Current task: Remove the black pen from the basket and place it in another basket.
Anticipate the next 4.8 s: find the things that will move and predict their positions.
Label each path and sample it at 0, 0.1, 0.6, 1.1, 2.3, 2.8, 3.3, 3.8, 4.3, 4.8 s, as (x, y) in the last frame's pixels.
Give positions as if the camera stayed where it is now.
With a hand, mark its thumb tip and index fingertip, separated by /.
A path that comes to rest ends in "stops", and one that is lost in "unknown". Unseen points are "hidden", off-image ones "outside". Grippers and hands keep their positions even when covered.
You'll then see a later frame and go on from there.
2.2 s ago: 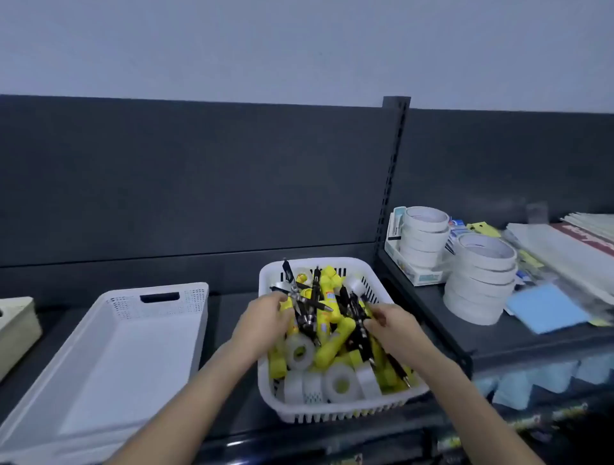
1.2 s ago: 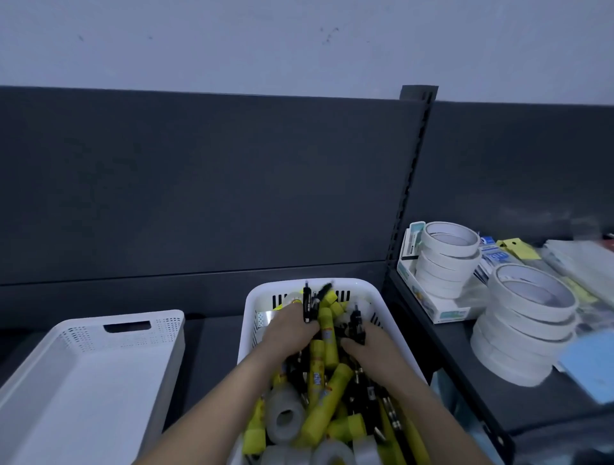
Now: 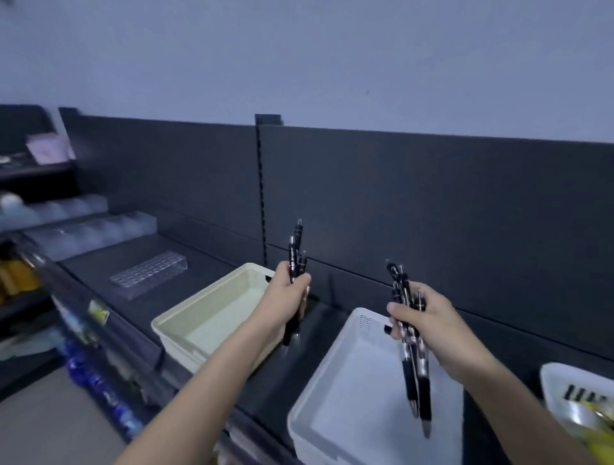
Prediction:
bunch of black pens: (296, 283) (243, 273) (234, 293) (230, 321) stops
bunch of black pens: (411, 340) (340, 304) (253, 315) (247, 327) stops
bunch of black pens: hidden hidden hidden hidden hidden outside outside outside outside (456, 376)
bunch of black pens: hidden hidden hidden hidden outside outside outside outside outside (606, 456)
left hand: (306, 278)/(301, 279) (255, 269)/(256, 265) (242, 298)/(242, 295) (252, 282)/(260, 280) outside outside outside outside outside (467, 343)/(473, 346)
right hand: (389, 308)/(387, 294) (328, 276)/(332, 267) (250, 301)/(254, 298) (276, 289)/(271, 294) outside outside outside outside outside (557, 414)/(569, 413)

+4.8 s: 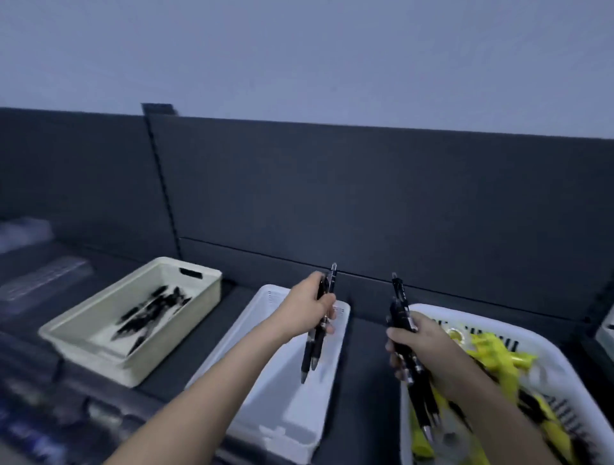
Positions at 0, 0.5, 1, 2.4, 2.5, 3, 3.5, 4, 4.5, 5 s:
bunch of black pens: (319, 321) (112, 287) (134, 315) hidden hidden hidden hidden hidden hidden hidden
bunch of black pens: (411, 355) (170, 287) (159, 313) hidden hidden hidden hidden hidden hidden hidden
bunch of black pens: hidden hidden hidden hidden hidden hidden (495, 390) (512, 405) (521, 394) (509, 365)
bunch of black pens: hidden hidden hidden hidden hidden (554, 451) (532, 417) (547, 423) (569, 421) (560, 415)
left hand: (329, 294)/(330, 295) (130, 264)/(128, 262) (150, 288)/(150, 284) (451, 388)/(445, 385) (456, 389)/(451, 391) (482, 394)/(471, 388) (484, 388)/(474, 393) (487, 401)/(480, 384) (501, 400)/(493, 397) (494, 350)/(497, 359)
right hand: (387, 334)/(391, 331) (161, 279)/(164, 267) (164, 297)/(168, 296) outside outside outside (527, 445)/(537, 443) (549, 446)/(548, 443) (560, 440)/(559, 427) (543, 416)/(540, 392)

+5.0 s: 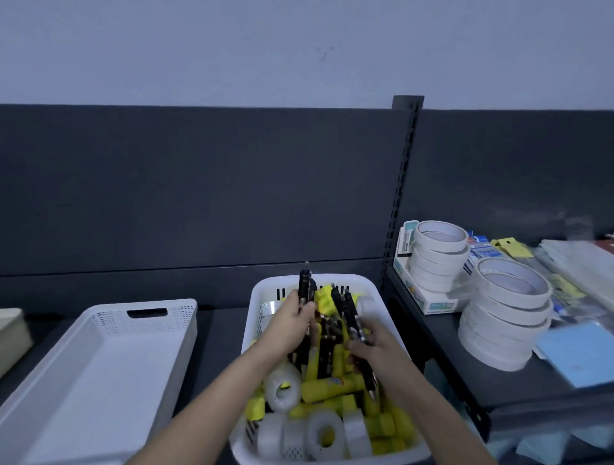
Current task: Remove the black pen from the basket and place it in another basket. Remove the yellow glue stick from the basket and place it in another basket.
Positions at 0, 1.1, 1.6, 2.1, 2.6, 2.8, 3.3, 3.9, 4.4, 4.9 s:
bunch of black pens: (304, 312) outside outside outside hidden hidden hidden hidden hidden hidden
bunch of black pens: (354, 336) outside outside outside hidden hidden hidden hidden hidden hidden
bunch of yellow glue sticks: hidden hidden hidden hidden hidden hidden (315, 343) (315, 324) (335, 365) (277, 329)
bunch of yellow glue sticks: hidden hidden hidden hidden hidden (339, 351) (342, 342) (330, 329) (362, 367) (342, 322)
left hand: (310, 301)/(312, 307) outside outside outside/(16, 337) (216, 368)/(228, 346) (258, 353)/(266, 336) (319, 343)/(293, 344) (320, 323)/(315, 320) (339, 387)/(322, 367) (289, 333)/(282, 334)
right hand: (345, 341)/(343, 323) outside outside (44, 377)/(87, 349) (294, 396)/(314, 369) (340, 388)/(351, 377) (352, 353)/(359, 357) (328, 343)/(342, 347) (367, 383)/(369, 385) (332, 340)/(333, 343)

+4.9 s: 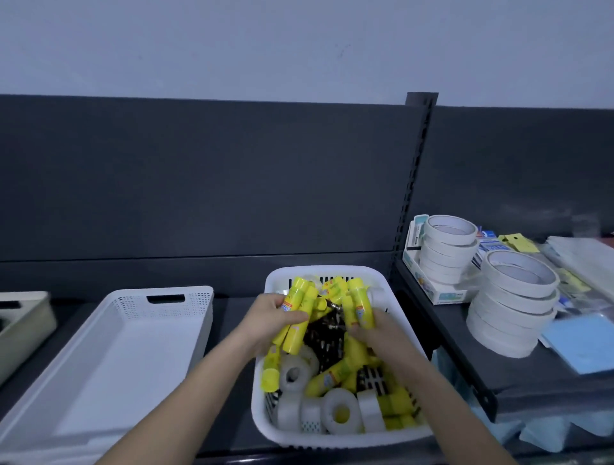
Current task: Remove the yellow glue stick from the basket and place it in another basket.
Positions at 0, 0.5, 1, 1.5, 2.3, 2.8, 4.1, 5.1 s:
bunch of yellow glue sticks: (296, 314) (109, 316) (138, 341) (123, 342) stops
bunch of yellow glue sticks: (358, 309) (184, 311) (169, 338) (156, 340) stops
bunch of yellow glue sticks: hidden hidden hidden hidden (336, 368) (298, 322) (253, 299) (120, 380)
bunch of yellow glue sticks: hidden hidden hidden hidden (380, 349) (350, 346) (327, 316) (164, 341)
left hand: (307, 318)/(301, 320) (121, 315)/(103, 318) (133, 325)/(137, 317) (209, 315)/(217, 304) (341, 370)/(323, 368) (306, 306)/(286, 307) (264, 294)/(259, 289) (119, 331)/(117, 330)
right hand: (348, 326)/(350, 329) (174, 324)/(169, 307) (161, 330)/(160, 331) (271, 318)/(282, 309) (380, 363)/(383, 363) (344, 355)/(356, 350) (314, 319)/(311, 309) (172, 330)/(177, 324)

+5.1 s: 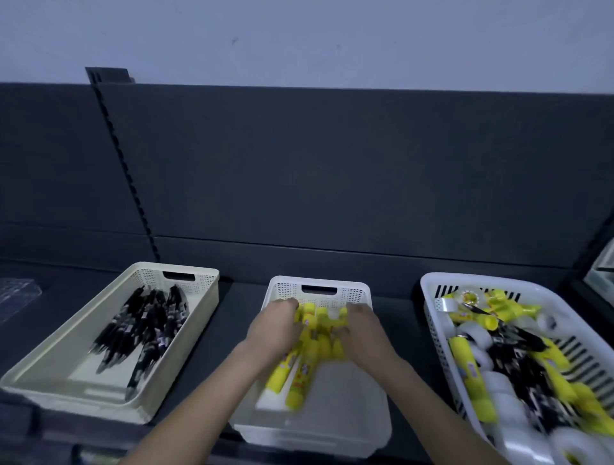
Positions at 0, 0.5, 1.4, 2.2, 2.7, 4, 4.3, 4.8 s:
bunch of yellow glue sticks: (334, 336) (347, 335) (374, 335) (374, 335) (374, 335) (374, 335) hidden hidden
bunch of yellow glue sticks: hidden hidden (493, 337) (498, 338) (485, 339) (490, 300) (378, 311) (289, 371)
bunch of yellow glue sticks: hidden hidden (594, 429) (586, 433) (599, 435) (593, 359) (510, 354) (336, 363)
left hand: (295, 319)/(291, 318) (388, 320)/(383, 311) (513, 355)/(506, 363) (520, 351)/(505, 329) (506, 353)/(492, 337) (525, 296)/(525, 307) (412, 302)/(405, 311) (313, 365)/(294, 352)
right hand: (344, 326)/(343, 320) (474, 339)/(468, 323) (576, 391)/(585, 392) (596, 426)/(559, 410) (573, 419)/(554, 410) (577, 366)/(572, 350) (496, 367)/(481, 344) (338, 372)/(335, 330)

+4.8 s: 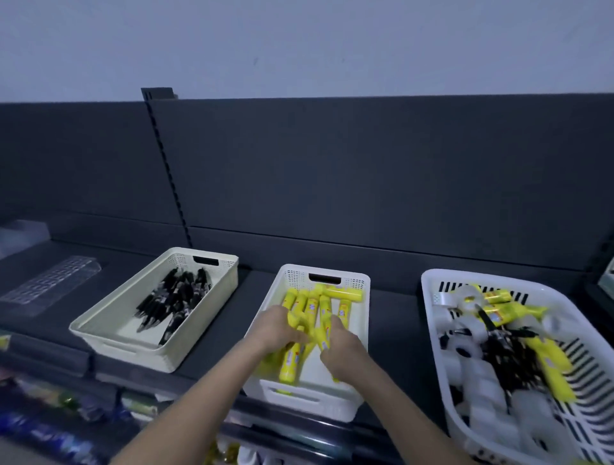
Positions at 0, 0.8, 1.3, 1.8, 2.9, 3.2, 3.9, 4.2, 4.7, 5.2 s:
bunch of yellow glue sticks: (291, 347) (282, 336) (282, 336) (282, 336) (282, 336) (282, 336) (282, 336) hidden hidden hidden
bunch of yellow glue sticks: (327, 337) (341, 364) (341, 364) (341, 364) (341, 364) (341, 364) (341, 364) hidden hidden hidden
pair of yellow glue sticks: hidden (500, 308) (500, 308) (509, 299) (509, 283) (495, 308) (466, 327) (377, 304) (285, 332) (295, 354)
pair of yellow glue sticks: (552, 364) (552, 364) (552, 364) (533, 360) (555, 362) (545, 344) (579, 360) (469, 322) (330, 336) (341, 360)
left hand: (308, 338)/(294, 328) (406, 322)/(400, 305) (489, 326)/(484, 326) (521, 309)/(496, 295) (520, 285)/(517, 283) (510, 305)/(510, 303) (481, 325)/(483, 321) (389, 302)/(391, 299) (303, 328)/(289, 323) (328, 304)/(321, 286)
right hand: (328, 345)/(330, 311) (478, 347)/(490, 332) (575, 368)/(566, 371) (530, 348)/(532, 347) (543, 363)/(561, 367) (553, 340)/(544, 340) (557, 355)/(551, 350) (449, 329)/(452, 329) (315, 332)/(313, 324) (371, 310)/(371, 296)

